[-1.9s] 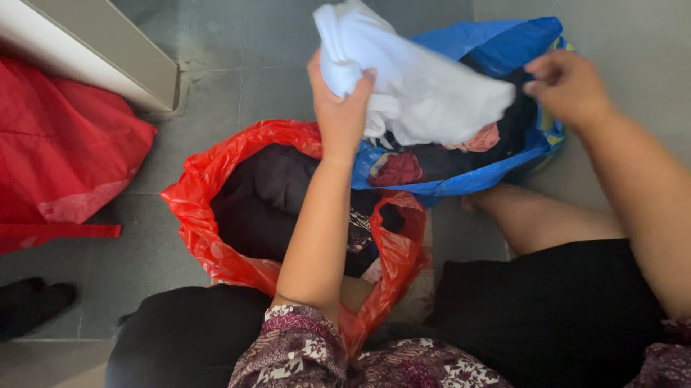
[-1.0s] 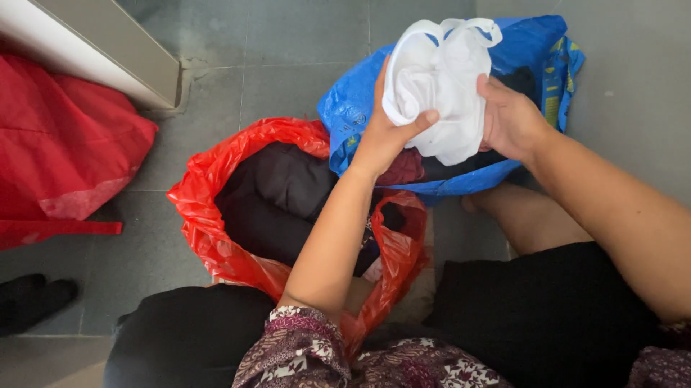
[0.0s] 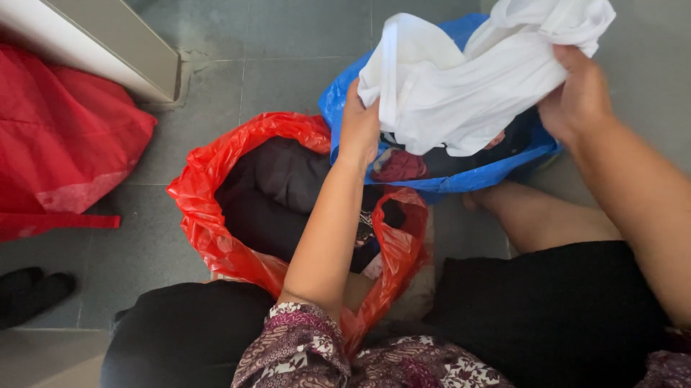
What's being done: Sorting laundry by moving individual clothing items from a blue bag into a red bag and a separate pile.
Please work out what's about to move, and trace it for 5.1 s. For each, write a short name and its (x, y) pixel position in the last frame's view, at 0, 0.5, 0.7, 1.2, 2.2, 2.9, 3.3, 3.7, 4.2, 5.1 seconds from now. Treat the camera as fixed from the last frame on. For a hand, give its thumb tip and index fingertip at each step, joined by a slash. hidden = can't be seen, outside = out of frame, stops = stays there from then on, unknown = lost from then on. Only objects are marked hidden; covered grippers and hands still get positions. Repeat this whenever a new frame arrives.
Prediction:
white bra top: (475, 78) (470, 84) (469, 88) (464, 91) (461, 85) (460, 83) (462, 85) (459, 87) (459, 92) (450, 125)
left hand: (388, 95)/(373, 76) (366, 82)/(371, 79) (371, 89)/(373, 85) (381, 92)/(383, 89) (414, 103)/(387, 79) (379, 93)/(372, 80) (401, 94)/(388, 76) (401, 98)/(389, 75) (373, 96)/(366, 92) (393, 124)/(397, 96)
right hand: (560, 49)/(548, 33) (545, 58)/(553, 28) (538, 60)/(548, 33) (535, 59)/(549, 47) (515, 62)/(539, 53) (534, 58)/(554, 36) (525, 63)/(542, 57) (515, 66)/(531, 59) (535, 65)/(551, 47) (476, 88)/(472, 80)

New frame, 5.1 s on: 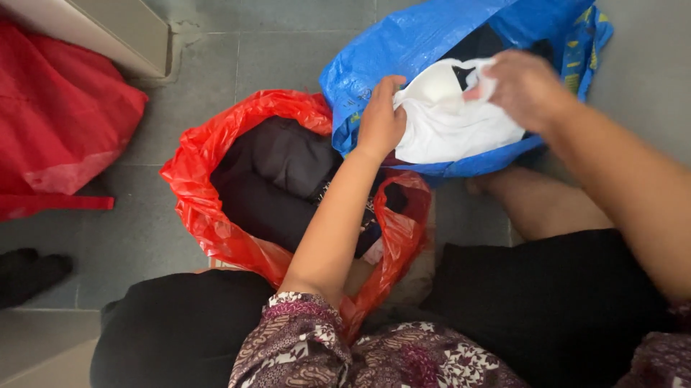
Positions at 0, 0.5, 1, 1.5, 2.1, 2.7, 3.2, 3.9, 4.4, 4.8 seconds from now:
white bra top: (458, 114) (472, 118) (449, 128) (459, 127) (465, 126) (458, 125) (471, 81) (475, 72) (466, 78) (468, 93)
left hand: (397, 112)/(403, 83) (421, 120)/(422, 96) (413, 112)/(410, 111) (415, 114)/(410, 108) (410, 115)/(403, 112) (407, 115)/(399, 112) (400, 83)/(388, 80) (450, 107)/(423, 90) (435, 118)/(442, 117) (423, 123)/(443, 124)
right hand: (486, 74)/(482, 66) (515, 38)/(521, 9) (479, 114)/(493, 76) (510, 89)/(521, 66) (549, 52)/(550, 19) (501, 116)/(526, 79) (535, 58)/(557, 36) (498, 74)/(526, 58) (505, 66)/(524, 51) (523, 66)/(526, 57)

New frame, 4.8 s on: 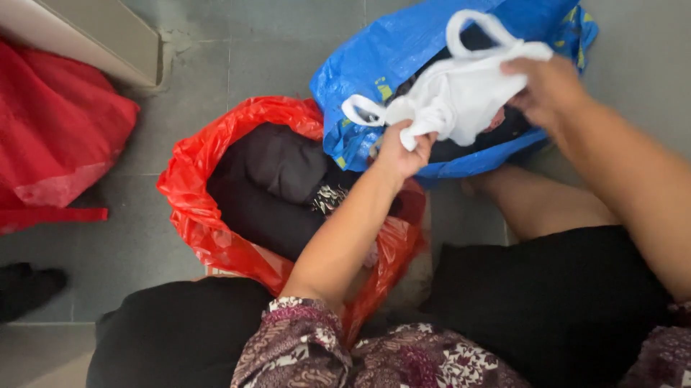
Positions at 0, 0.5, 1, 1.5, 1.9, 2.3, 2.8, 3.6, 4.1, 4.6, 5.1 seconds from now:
white bra top: (458, 91) (457, 91) (443, 73) (450, 73) (430, 68) (438, 89) (431, 117) (425, 108) (425, 127) (445, 139) (458, 120)
left hand: (415, 121)/(435, 122) (409, 99)/(417, 97) (413, 74)/(424, 78) (405, 77)/(417, 71) (418, 88)/(404, 80) (422, 117)/(414, 72) (402, 93)/(410, 80) (394, 75)/(407, 78) (420, 105)/(428, 98) (428, 110)/(445, 100) (418, 114)/(440, 90)
right hand: (510, 63)/(513, 54) (507, 57)/(523, 46) (432, 114)/(442, 98) (489, 64)/(513, 48) (422, 123)/(433, 97) (466, 97)/(469, 43) (473, 151)/(458, 118) (475, 156)/(454, 117) (456, 155)/(445, 133) (444, 136)/(448, 121) (472, 91)/(482, 77)

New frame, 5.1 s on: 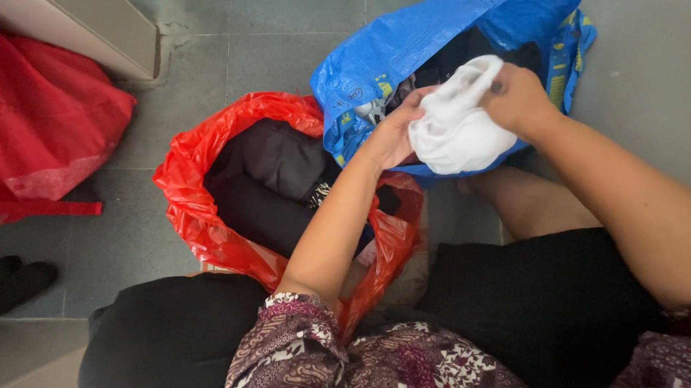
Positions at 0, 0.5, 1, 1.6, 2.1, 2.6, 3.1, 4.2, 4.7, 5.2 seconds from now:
white bra top: (460, 123) (465, 126) (446, 89) (453, 71) (470, 65) (511, 62) (508, 62) (473, 130) (460, 144) (446, 114)
left hand: (420, 116)/(443, 93) (444, 142)/(449, 96) (419, 87)/(415, 75) (444, 94)/(414, 54) (432, 83)/(430, 58) (442, 119)/(444, 100) (426, 100)/(412, 77) (413, 78)/(445, 84) (403, 89)/(417, 83) (404, 80)/(416, 71)
right hand: (474, 95)/(484, 81) (549, 41)/(538, 56) (497, 100)/(484, 58) (479, 75)/(499, 62) (504, 85)/(503, 27) (600, 17)/(595, 29) (680, 33)/(673, 20) (512, 130)/(483, 127) (503, 139)/(473, 132) (476, 135)/(469, 121)

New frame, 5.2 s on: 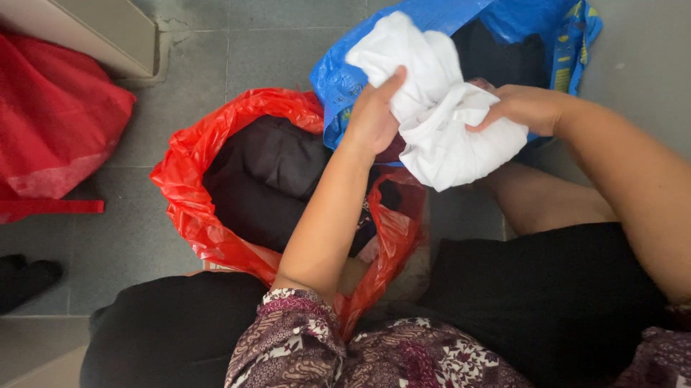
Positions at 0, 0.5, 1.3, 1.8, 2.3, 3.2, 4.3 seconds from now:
white bra top: (443, 108) (473, 104) (447, 81) (448, 84) (295, 168) (275, 177) (263, 185)
left hand: (399, 74)/(412, 65) (454, 164)/(488, 90) (401, 90)/(430, 81) (383, 86)/(370, 70) (218, 58)/(212, 27) (269, 65)/(268, 51) (316, 157)/(313, 140)
right hand: (474, 128)/(467, 114) (490, 92)/(481, 94) (491, 93)/(454, 66) (459, 114)/(454, 66) (313, 174)/(294, 151) (309, 198)/(304, 163) (369, 141)/(362, 129)

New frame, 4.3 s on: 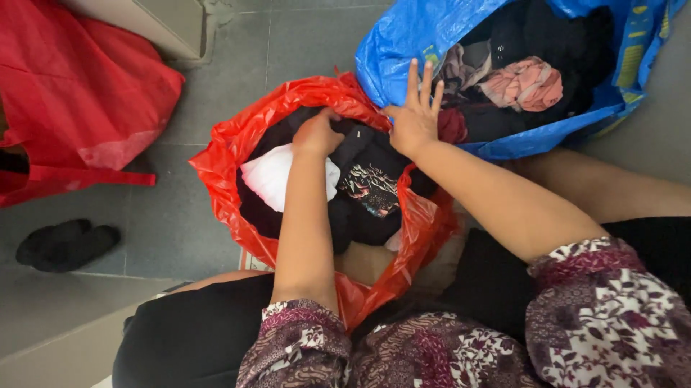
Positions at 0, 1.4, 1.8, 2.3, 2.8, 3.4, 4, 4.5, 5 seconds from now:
black garment: (559, 45) (559, 45) (559, 45) (559, 45) (559, 45) (559, 45) (527, 95) (539, 73) (570, 16)
pink garment: (524, 85) (524, 85) (524, 85) (556, 46) (580, 39) (558, 52) (558, 52) hidden hidden
maroon garment: (450, 125) (478, 118) (464, 120) (473, 118) (483, 115) hidden hidden hidden hidden
left hand: (338, 140)/(335, 122) (472, 140)/(474, 109) (458, 163)/(453, 150) (470, 152)/(495, 102) (474, 152)/(473, 137) (467, 144)/(465, 100) (477, 154)/(467, 123) (478, 152)/(468, 123) (473, 139)/(462, 98)
right hand: (393, 123)/(386, 110) (483, 157)/(483, 151) (482, 125)/(478, 107) (517, 80)/(514, 59) (533, 84)/(553, 59) (482, 122)/(470, 121) (511, 105)/(522, 88) unknown

